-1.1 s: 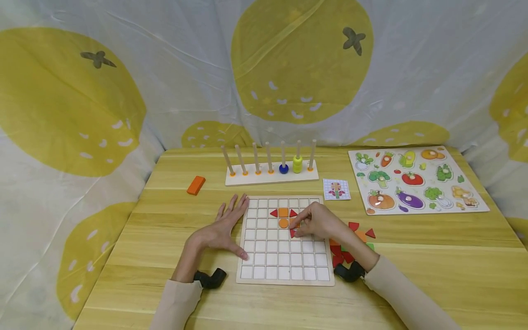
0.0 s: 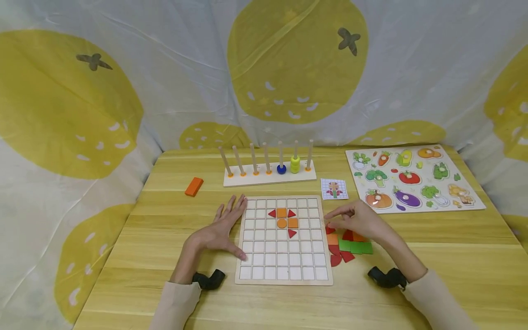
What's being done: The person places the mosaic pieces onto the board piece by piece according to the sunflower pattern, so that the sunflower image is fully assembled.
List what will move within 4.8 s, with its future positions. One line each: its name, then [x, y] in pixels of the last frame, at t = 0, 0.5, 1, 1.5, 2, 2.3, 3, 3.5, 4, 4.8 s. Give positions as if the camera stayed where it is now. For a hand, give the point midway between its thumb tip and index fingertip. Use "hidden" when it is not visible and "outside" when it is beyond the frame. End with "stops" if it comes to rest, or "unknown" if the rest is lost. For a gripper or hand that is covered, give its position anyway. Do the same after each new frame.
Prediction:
orange square tile: [332, 239] [332, 239] [335, 232] [335, 232] [319, 233] [294, 233] [283, 234] stops
right hand: [321, 224] [330, 237] [331, 232] [333, 234] [316, 236] [291, 236] [279, 236] [278, 236] [280, 233] [333, 229]

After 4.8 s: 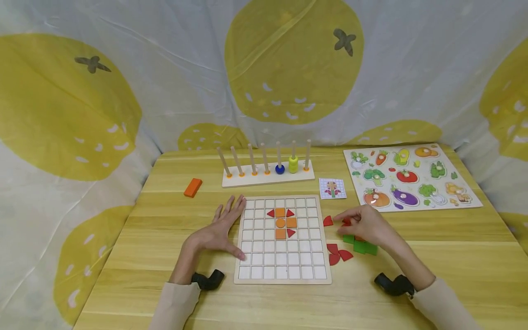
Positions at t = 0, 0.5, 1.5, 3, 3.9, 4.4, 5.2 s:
red triangle tile: hidden hidden [369, 230] [290, 227] [269, 234] stops
right hand: [331, 229] [334, 237] [361, 233] [286, 231] [263, 237] [264, 236] [294, 229]

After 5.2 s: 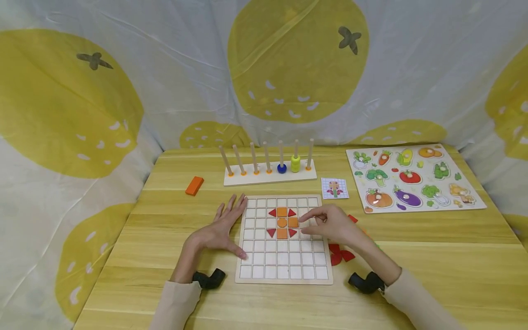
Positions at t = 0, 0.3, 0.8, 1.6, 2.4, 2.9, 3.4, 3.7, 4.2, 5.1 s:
orange square tile: hidden hidden [361, 234] [357, 231] [305, 222] [275, 221] stops
right hand: [296, 229] [332, 230] [357, 236] [353, 235] [304, 224] [272, 224] [268, 223] [265, 223] [264, 223] [325, 222]

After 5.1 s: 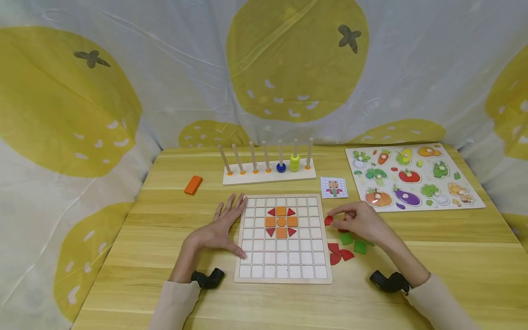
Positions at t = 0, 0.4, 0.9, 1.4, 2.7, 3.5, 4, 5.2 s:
green square tile: [346, 238] [346, 238] [344, 237] [342, 235] [305, 237] [284, 244] stops
right hand: [324, 222] [338, 229] [340, 241] [334, 236] [301, 240] [280, 246] [277, 248] [337, 223]

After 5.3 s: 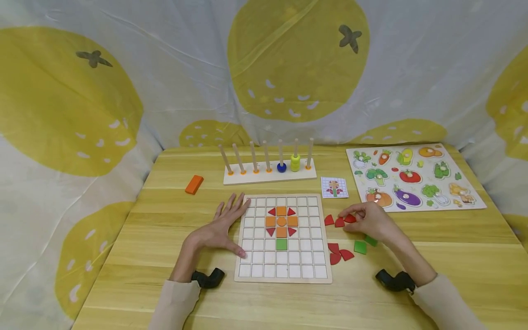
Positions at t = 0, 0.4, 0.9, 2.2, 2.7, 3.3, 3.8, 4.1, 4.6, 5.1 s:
red quarter-circle tile: [340, 222] [340, 222] [324, 227] [294, 244] stops
right hand: [337, 224] [337, 225] [320, 230] [288, 247] [291, 245] [339, 225] stops

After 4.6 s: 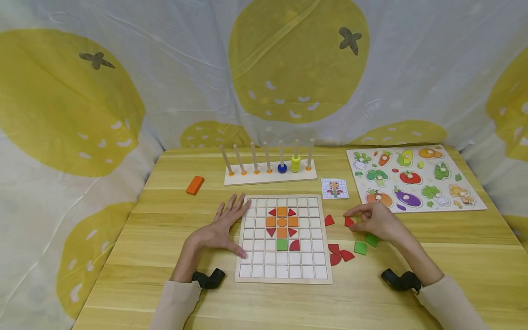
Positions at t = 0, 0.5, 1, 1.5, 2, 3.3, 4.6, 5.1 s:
red quarter-circle tile: [349, 222] [348, 222] [347, 224] [346, 222] [309, 243] stops
green square tile: [361, 247] [361, 247] [361, 247] [361, 247] [361, 247] hidden [355, 244] [351, 237]
right hand: [342, 223] [342, 224] [340, 226] [337, 224] [302, 245] [311, 236] [352, 248] [346, 242]

